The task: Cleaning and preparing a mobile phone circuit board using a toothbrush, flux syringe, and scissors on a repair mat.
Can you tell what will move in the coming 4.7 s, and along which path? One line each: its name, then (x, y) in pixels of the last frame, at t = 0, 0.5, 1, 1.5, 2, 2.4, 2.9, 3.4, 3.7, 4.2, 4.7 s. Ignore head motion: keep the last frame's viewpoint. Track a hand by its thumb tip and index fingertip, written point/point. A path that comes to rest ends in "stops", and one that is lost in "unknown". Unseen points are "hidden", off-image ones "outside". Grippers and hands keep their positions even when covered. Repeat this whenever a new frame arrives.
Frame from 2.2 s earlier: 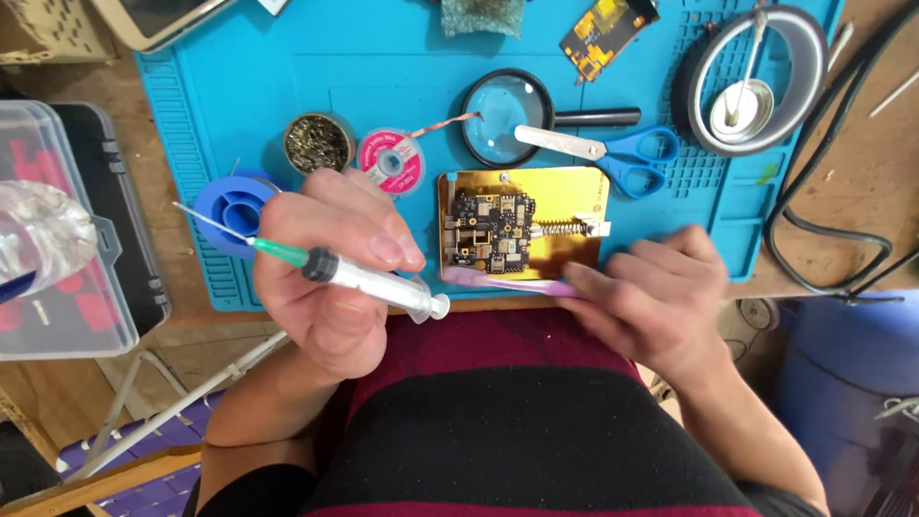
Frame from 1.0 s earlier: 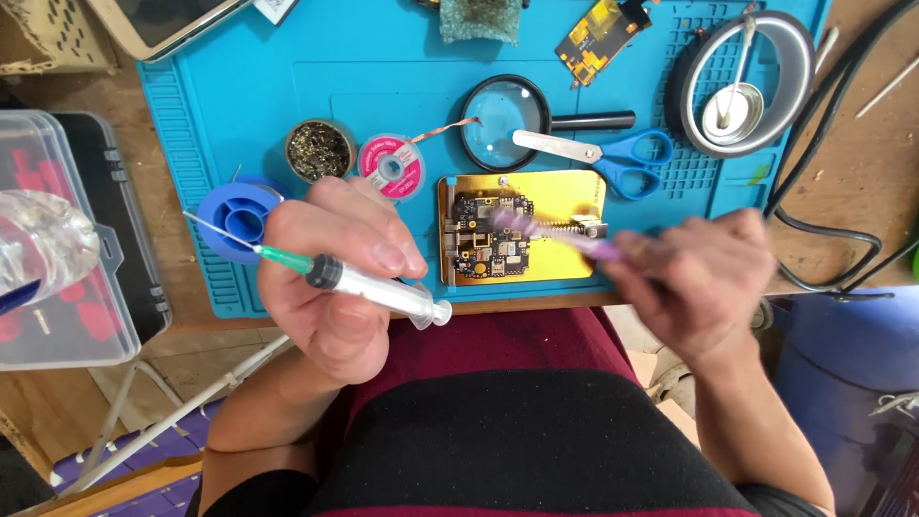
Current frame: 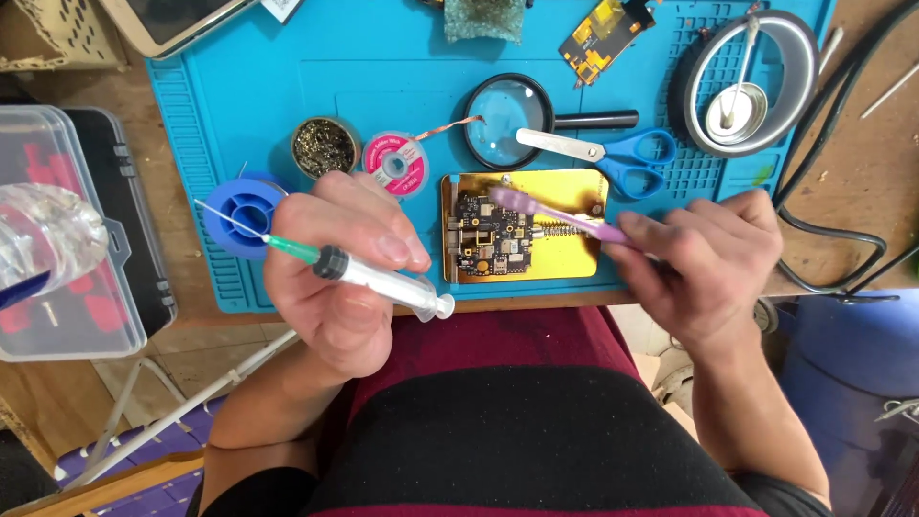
clear syringe with green needle hub: (368, 279) (366, 276) (372, 273) (370, 282) (395, 280) (420, 267) (540, 306) (686, 234) (624, 225) (576, 249) (575, 251)
purple and white toothbrush: (603, 233) (621, 248) (546, 291) (620, 226) (696, 278) (749, 229) outside stops
left hand: (358, 286)/(385, 262) (358, 290)/(386, 259) (366, 289)/(392, 258) (362, 299)/(394, 263) (383, 297)/(418, 258) (413, 282)/(442, 243) (560, 329)/(571, 286) (570, 326)/(563, 220) (540, 288)/(539, 191) (531, 284)/(519, 173) (531, 284)/(521, 175)
right hand: (604, 233)/(630, 233) (626, 240)/(660, 264) (554, 297)/(570, 280) (622, 222)/(650, 222) (685, 258)/(704, 270) (730, 224)/(762, 230) (578, 322)/(609, 248) (667, 244)/(663, 234) (602, 237)/(612, 200) (541, 256)/(556, 238) (567, 240)/(566, 235)

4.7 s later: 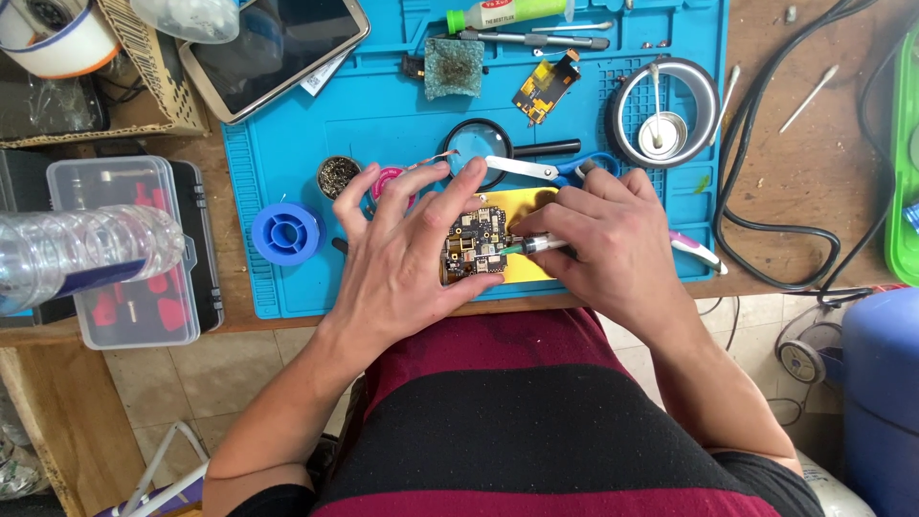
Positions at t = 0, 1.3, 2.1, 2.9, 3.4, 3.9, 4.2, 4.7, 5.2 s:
clear syringe with green needle hub: (537, 244) (549, 246) (605, 247) (580, 244) (598, 249) (595, 245) (612, 237) (712, 185) (685, 201)
phone circuit board: (475, 243) (476, 245) (425, 257) (471, 270) (489, 294) (494, 290) (502, 278) (587, 194) (563, 217)
left hand: (505, 277)/(472, 170) (510, 278)/(479, 177) (406, 324)/(388, 200) (512, 316)/(413, 319) (513, 359)/(454, 228) (524, 344)/(482, 231) (477, 274)/(440, 189) (459, 254)/(330, 141) (461, 254)/(378, 151)
right hand: (531, 236)/(526, 230) (544, 230)/(525, 229) (587, 258)/(570, 245) (528, 258)/(564, 233) (548, 269)/(583, 244) (538, 264)/(574, 234) (552, 249)/(594, 225) (642, 182)/(702, 176) (622, 198)/(673, 189)

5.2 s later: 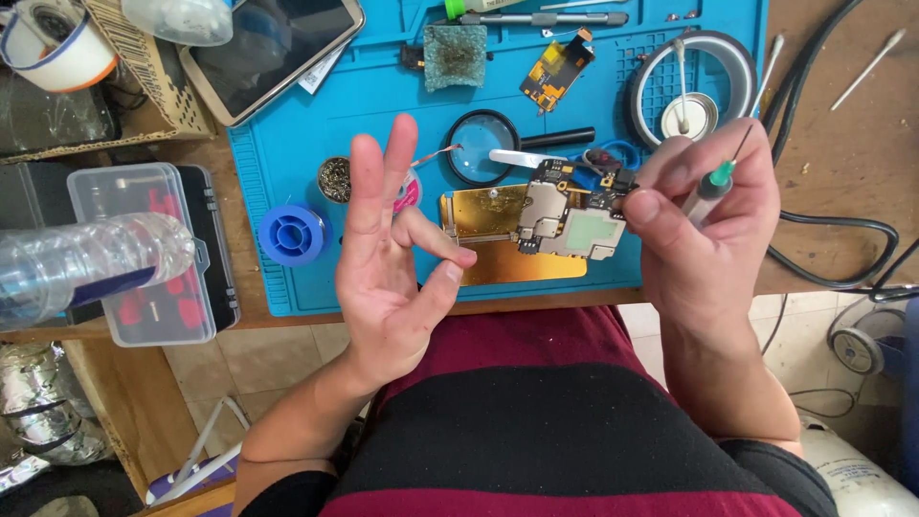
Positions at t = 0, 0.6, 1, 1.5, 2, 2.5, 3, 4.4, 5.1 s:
clear syringe with green needle hub: (707, 197) (695, 210) (666, 214) (646, 221) (612, 241) (595, 253) (600, 269) (623, 234) (610, 230)
phone circuit board: (574, 211) (563, 244) (544, 259) (537, 267) (508, 261) (508, 276) (503, 271) (545, 304) (544, 309)
left hand: (459, 256)/(364, 152) (505, 321)/(438, 160) (526, 320)/(492, 205) (539, 326)/(506, 216) (523, 305)/(472, 239) (530, 322)/(486, 238) (517, 323)/(465, 218) (524, 341)/(493, 308) (526, 347)/(500, 310)
right hand: (633, 193)/(693, 182) (619, 220)/(672, 201) (596, 231)/(643, 209) (587, 236)/(626, 215) (559, 255)/(593, 234) (544, 267)/(576, 247) (566, 311)/(570, 270) (580, 251)/(609, 257) (568, 252)/(597, 258)

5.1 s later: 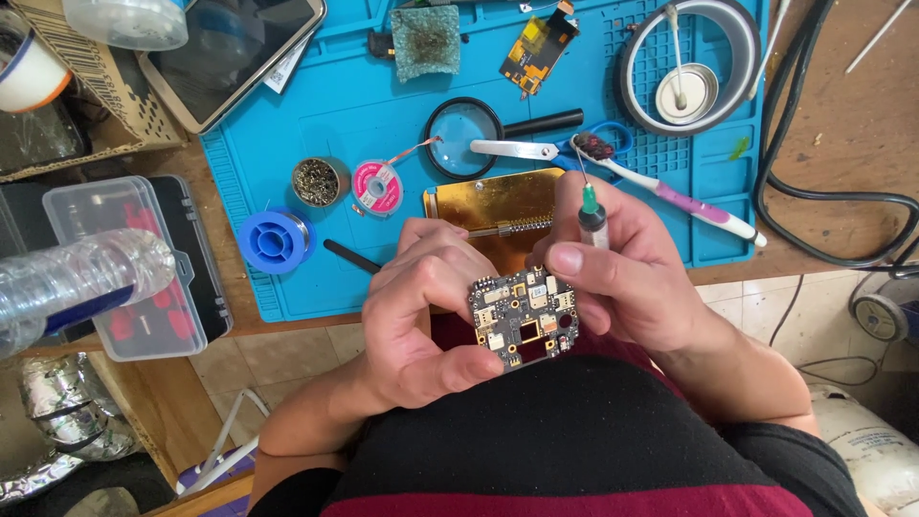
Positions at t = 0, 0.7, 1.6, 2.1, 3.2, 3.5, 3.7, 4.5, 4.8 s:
clear syringe with green needle hub: (593, 228) (601, 242) (626, 201) (652, 196) (638, 192) (633, 189) (638, 191) (644, 183) (660, 190)
phone circuit board: (524, 317) (524, 320) (508, 335) (528, 369) (520, 341) (517, 342) (521, 344) (528, 354) (532, 373)
left hand: (502, 363)/(479, 318) (492, 374)/(487, 308) (501, 421)/(517, 262) (527, 449)/(546, 312) (532, 428)/(530, 281) (526, 430)/(531, 284) (530, 431)/(531, 279) (540, 443)/(545, 293) (543, 441)/(544, 327)
right hand: (547, 255)/(581, 258) (559, 269)/(575, 262) (559, 224)/(594, 221) (568, 225)/(617, 213) (547, 204)/(611, 202) (567, 192)/(609, 198) (551, 201)/(610, 201) (554, 204)/(618, 199) (554, 219)/(630, 210)

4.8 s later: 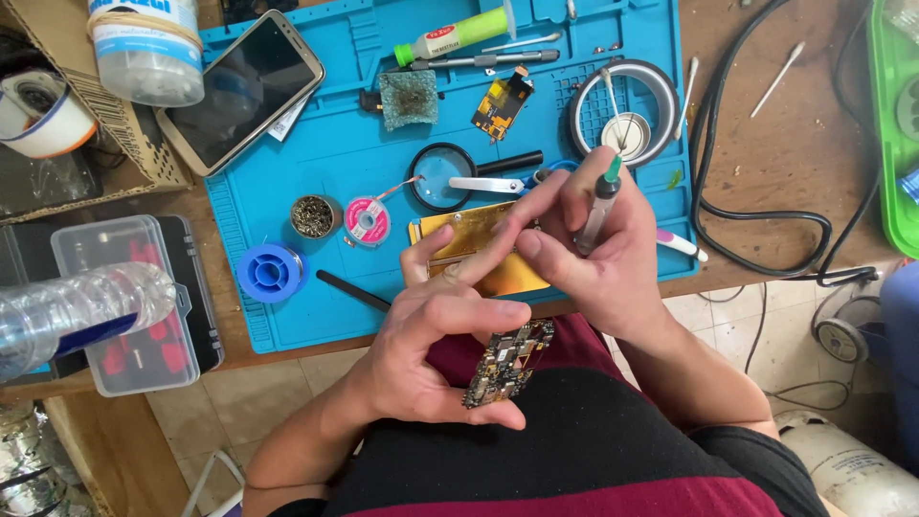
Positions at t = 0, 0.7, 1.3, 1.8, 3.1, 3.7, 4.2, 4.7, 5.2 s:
clear syringe with green needle hub: (600, 205) (588, 230) (575, 238) (593, 189) hidden (488, 199) (543, 185) (540, 180) (533, 201)
phone circuit board: (508, 363) (483, 351) (483, 353) (467, 334) (397, 358) (424, 340) (473, 343) (470, 362) (464, 362)
worn green-blue sponge: (408, 98) (408, 98) (408, 98) (408, 98) (398, 91) (438, 167) (496, 188) stops
left hand: (521, 426)/(516, 321) (503, 420)/(483, 305) (502, 420)/(482, 306) (489, 406)/(469, 280) (404, 438)/(404, 296) (432, 415)/(424, 264) (483, 411)/(480, 272) (476, 434)/(480, 295) (468, 434)/(479, 296)
right hand: (519, 233)/(579, 223) (598, 234)/(615, 219) (574, 242)/(600, 228) (614, 200)/(609, 155) (416, 110)/(428, 86) (436, 219)/(452, 189) (473, 213)/(504, 139) (470, 205)/(492, 181) (474, 212)/(497, 203)

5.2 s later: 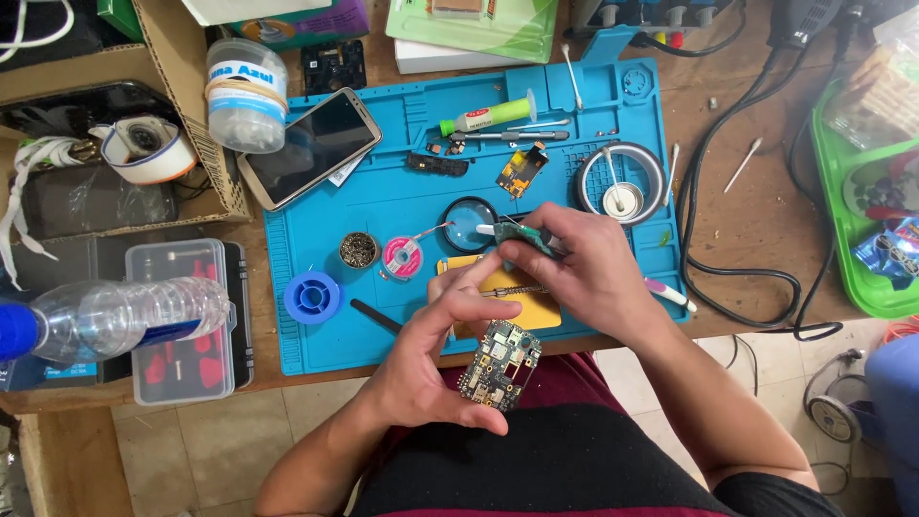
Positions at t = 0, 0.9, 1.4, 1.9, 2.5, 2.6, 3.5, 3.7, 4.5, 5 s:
clear syringe with green needle hub: (553, 244) (561, 232) (565, 226) (584, 234) (607, 237) (601, 243) (582, 240) (582, 246) (581, 256) (572, 259)
phone circuit board: (500, 366) (491, 364) (502, 387) (507, 375) (492, 356) (493, 356) (511, 353) (515, 349) stops
worn green-blue sponge: (521, 234) (561, 222) (537, 219) (559, 226) (577, 228) (569, 234) (558, 237) (560, 241) (559, 251) (549, 251)
left hand: (502, 428)/(513, 311) (495, 433)/(505, 319) (510, 453)/(519, 344) (504, 447)/(529, 326) (460, 410)/(515, 294) (465, 412)/(515, 292) (494, 406)/(530, 286) (501, 404)/(533, 281) stops
right hand: (504, 250)/(522, 245) (537, 231)/(553, 234) (522, 226)/(539, 226) (538, 230)/(565, 223) (559, 233)/(580, 224) (554, 242)/(569, 223) (555, 240)/(558, 222) (548, 239)/(562, 231) (546, 251)/(562, 242) (532, 256)/(549, 241)

